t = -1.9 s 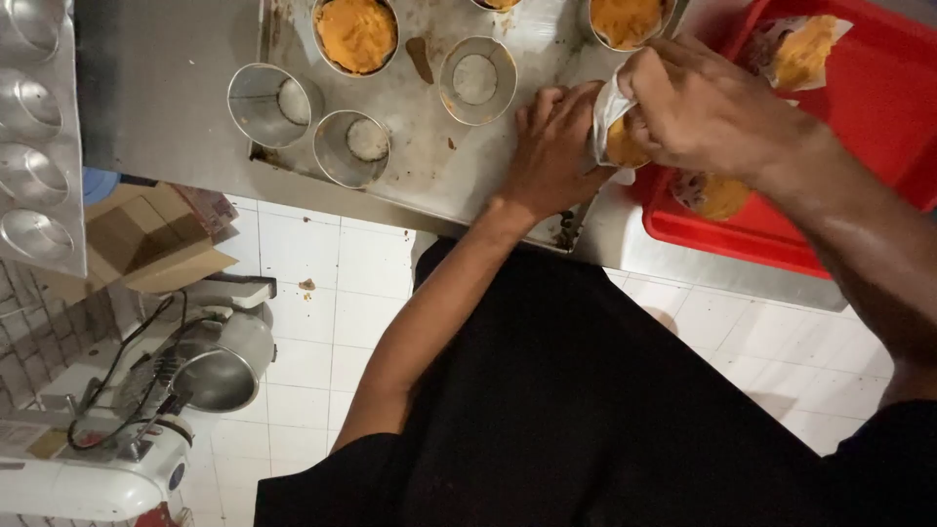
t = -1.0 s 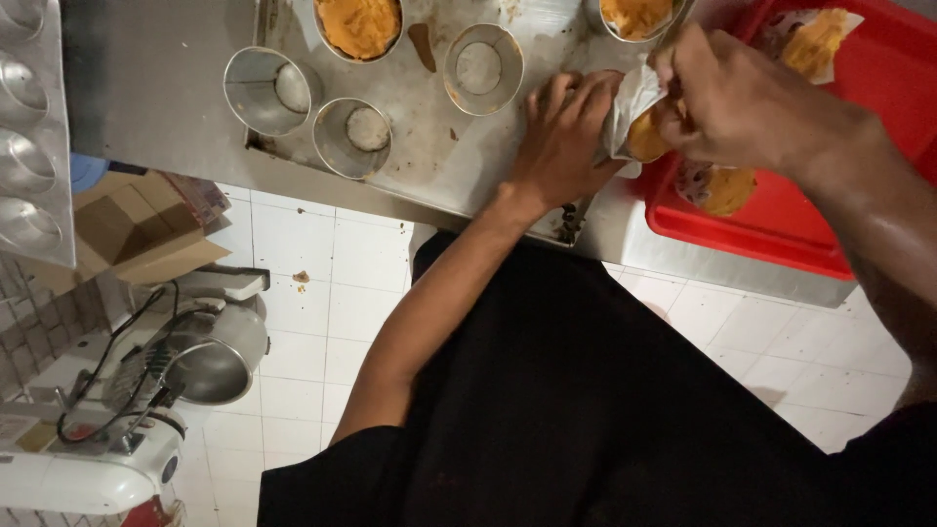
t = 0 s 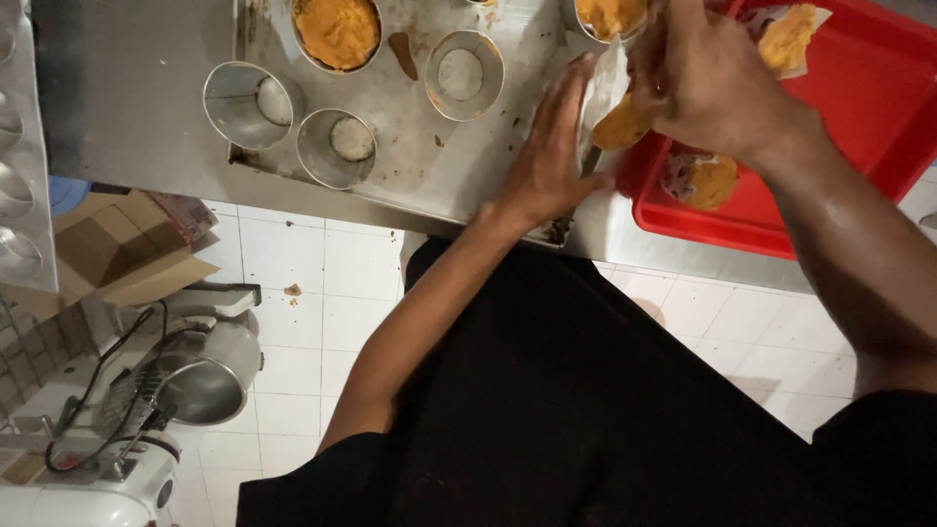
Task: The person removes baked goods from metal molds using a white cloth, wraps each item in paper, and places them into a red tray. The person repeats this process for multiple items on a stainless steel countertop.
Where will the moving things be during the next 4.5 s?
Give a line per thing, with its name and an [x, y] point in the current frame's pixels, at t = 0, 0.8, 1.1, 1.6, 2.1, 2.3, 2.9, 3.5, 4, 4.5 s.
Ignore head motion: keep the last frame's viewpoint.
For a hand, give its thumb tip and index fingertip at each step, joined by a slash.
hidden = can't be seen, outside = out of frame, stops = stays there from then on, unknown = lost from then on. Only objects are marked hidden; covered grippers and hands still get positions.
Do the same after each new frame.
white cloth: [603, 91] [567, 88] [565, 92] [578, 71] [595, 75] [577, 82] [588, 78] [579, 74] [590, 71] [602, 66]
orange cake in patterned paper liner: [622, 123] [611, 109] [612, 107] [614, 102] [614, 110] [598, 120] [610, 121] [621, 109] [623, 108] [630, 111]
round metal mold: [618, 122] [612, 109] [612, 109] [614, 104] [612, 110] [596, 120] [600, 119] [611, 108] stops
left hand: [625, 188]/[582, 61] [548, 137]/[553, 105] [551, 150]/[564, 107] [594, 143]/[569, 89] [623, 154]/[584, 70] [613, 166]/[565, 87] [619, 160]/[571, 82] [618, 165]/[566, 85] [594, 140]/[579, 88] [607, 143]/[588, 86]
right hand: [655, 89]/[648, 30] [658, 83]/[682, 43] [657, 75]/[689, 45] [662, 91]/[691, 55] [654, 98]/[694, 69] [635, 101]/[680, 76] [654, 99]/[694, 77] [664, 104]/[723, 85] [673, 111]/[720, 85] [662, 135]/[708, 85]

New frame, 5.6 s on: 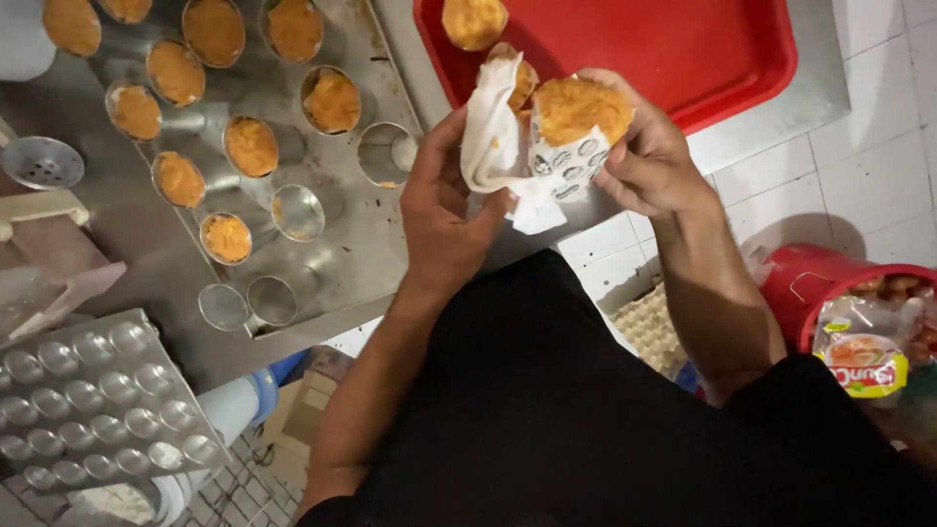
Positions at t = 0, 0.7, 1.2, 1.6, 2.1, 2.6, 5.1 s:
white cloth: [490, 132] [385, 372] [438, 286] [469, 243] [445, 206] [309, 340] [211, 463]
orange cake in patterned paper liner: [577, 124] outside outside outside outside hidden hidden
metal muffin pan: [95, 407] [95, 407] [95, 407] [95, 407] [95, 407] [95, 407] [65, 434]
left hand: [515, 188]/[463, 113] [375, 422]/[315, 293] [440, 320]/[401, 233] [460, 243]/[453, 208] [319, 341]/[300, 306] [292, 358]/[291, 341] [200, 470]/[222, 457]
right hand: [606, 156]/[578, 78] [532, 32]/outside [536, 27]/outside [476, 278]/[456, 217] [427, 223]/[424, 198] [327, 322]/[326, 313] unknown

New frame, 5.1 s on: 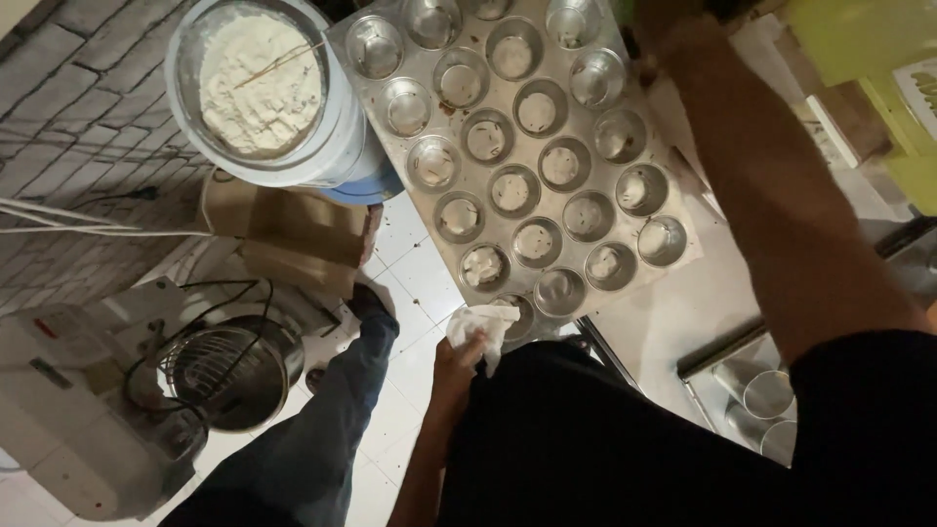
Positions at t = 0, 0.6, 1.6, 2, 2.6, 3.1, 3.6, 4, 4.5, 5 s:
white cloth: [482, 329] [485, 323] [403, 279] [446, 262] [441, 254] outside outside outside [875, 383] [840, 374]
metal muffin pan: [515, 154] [523, 164] [583, 211] [569, 158] [597, 184] stops
left hand: [483, 329]/[481, 331] [484, 323]/[487, 320] [423, 283]/[395, 265] [448, 268]/[436, 251] [432, 263]/[416, 241] [758, 524]/[753, 489] outside/[850, 524] [851, 519]/[853, 519] [864, 360]/[879, 368] [826, 360]/[841, 359]

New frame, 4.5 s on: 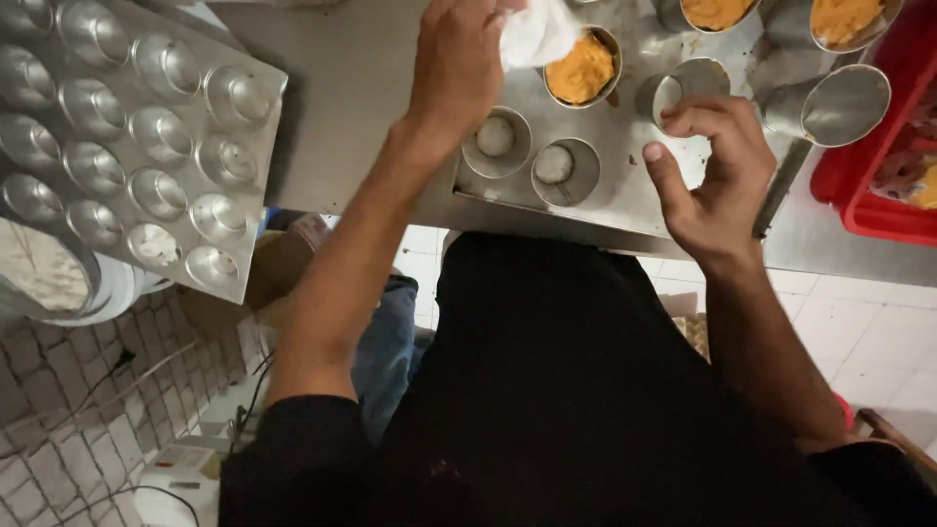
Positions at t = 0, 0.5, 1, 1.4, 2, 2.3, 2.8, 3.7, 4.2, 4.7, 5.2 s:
white cloth: [537, 32] [567, 35] [561, 29] [563, 31] [565, 39] [568, 40] [572, 42] [575, 65] [564, 72] [599, 48] [578, 45]
orange cake in patterned paper liner: [580, 69] [580, 69] [570, 68] [568, 72] [563, 86] [567, 80] [572, 83] [582, 91] [585, 91] [585, 81] [596, 62]
round metal mold: [581, 70] [581, 70] [581, 70] [581, 70] [581, 70] [581, 70] [563, 77] [577, 91] [582, 90] [590, 90] [597, 65]
left hand: [496, 22]/[521, 11] [534, 39]/[558, 16] [535, 35]/[560, 23] [539, 35]/[567, 29] [563, 42]/[568, 43] [538, 52]/[573, 39] [545, 118]/[583, 53] [552, 120]/[593, 52] [521, 76]/[583, 41] [558, 93]/[603, 40] [553, 72]/[579, 29]
right hand: [652, 139]/[667, 133] [621, 60]/[631, 30] [601, 42]/[604, 5] [589, 39]/outside [595, 38]/[597, 31] [595, 42]/[598, 29] [610, 39]/[602, 31] [600, 51]/[611, 31] [605, 39]/[614, 31] [613, 47]/[631, 25] [649, 40]/[672, 10]

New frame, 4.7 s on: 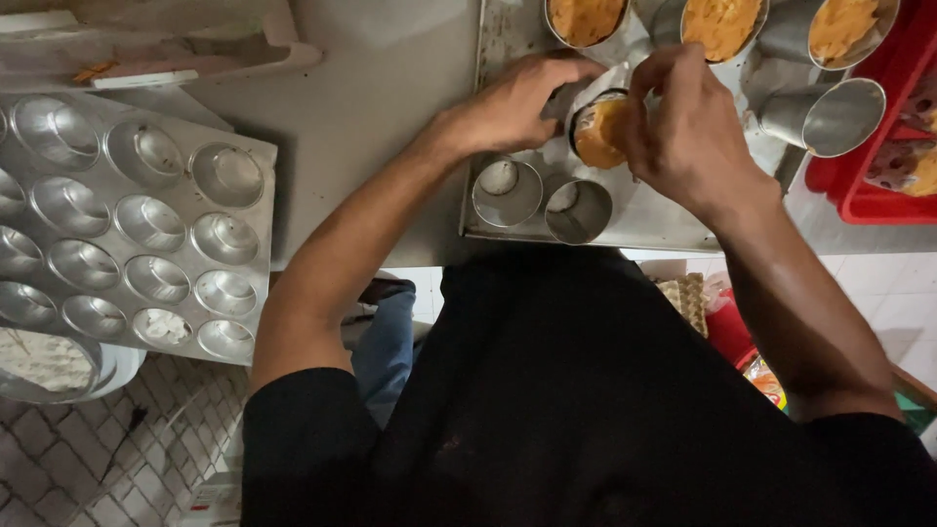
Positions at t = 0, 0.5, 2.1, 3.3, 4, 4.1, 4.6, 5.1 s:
white cloth: [605, 82] [585, 84] [584, 104] [530, 123] [518, 107] [514, 114] [715, 198] [627, 156]
orange cake in patterned paper liner: [603, 132] [618, 120] [712, 121] hidden outside stops
round metal mold: [599, 124] [607, 103] stops
left hand: [565, 129]/[609, 75] [560, 112]/[586, 69] [566, 131]/[587, 67] [537, 132]/[535, 99] [520, 122]/[509, 113] [519, 115]/[507, 105] [717, 218]/[697, 162] [572, 177]/[571, 162]
right hand: [631, 97]/[652, 81] [672, 95]/[700, 73] [722, 165]/[808, 93] unknown

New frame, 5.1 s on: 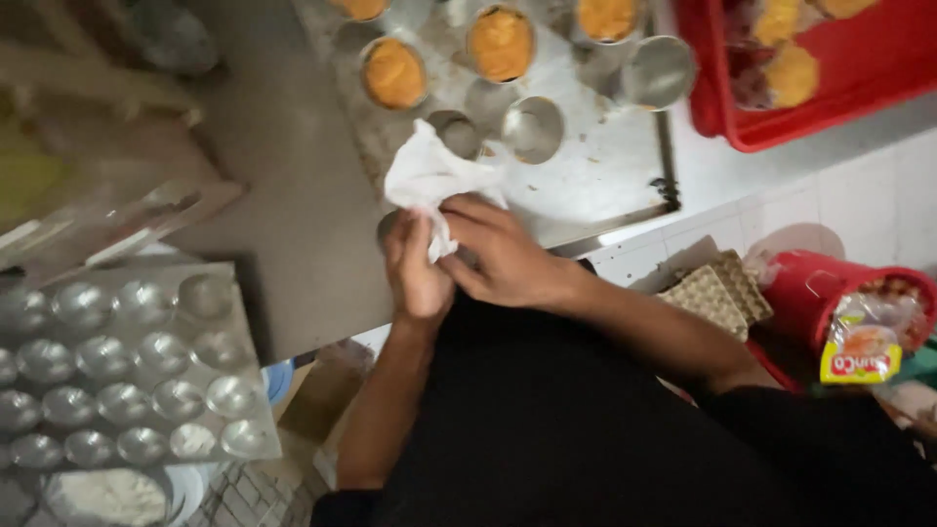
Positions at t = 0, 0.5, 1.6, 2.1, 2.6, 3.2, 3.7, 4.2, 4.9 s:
white cloth: [436, 179] [269, 98] [385, 85] [393, 76] [396, 79] [438, 148] [642, 206] [588, 199] [599, 188]
round metal mold with orange cake: [395, 73] [395, 73] [404, 76] [408, 76] [412, 78] [469, 160] [660, 209] [628, 190] [629, 192]
left hand: [416, 209]/[419, 198] [283, 121]/[269, 92] [373, 124]/[370, 48] [422, 123]/[382, 46] [422, 116]/[381, 51] [468, 214]/[438, 122] [654, 237]/[634, 184] [608, 227]/[576, 183] [616, 229]/[588, 171]
right hand: [432, 256]/[426, 239] [474, 127]/[472, 129] [580, 96]/[582, 100] [590, 102]/[593, 106] [585, 111]/[586, 110] [568, 198]/[583, 149] [722, 221]/[764, 185] [727, 187]/[734, 174] [666, 192]/[671, 191]

